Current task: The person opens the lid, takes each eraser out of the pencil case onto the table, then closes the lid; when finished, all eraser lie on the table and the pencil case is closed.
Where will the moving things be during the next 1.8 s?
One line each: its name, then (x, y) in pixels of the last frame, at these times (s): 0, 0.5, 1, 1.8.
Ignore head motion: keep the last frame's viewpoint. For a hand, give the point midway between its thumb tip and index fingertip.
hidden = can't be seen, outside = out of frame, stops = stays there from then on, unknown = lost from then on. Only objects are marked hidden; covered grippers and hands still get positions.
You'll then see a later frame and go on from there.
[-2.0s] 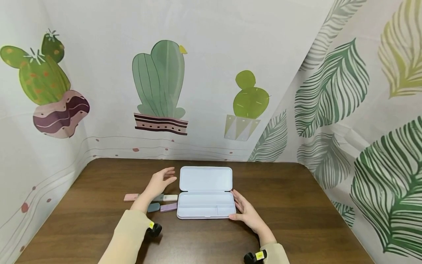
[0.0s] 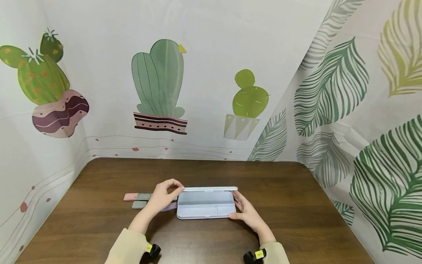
left hand: (184, 189) (185, 198) (184, 202) (185, 203)

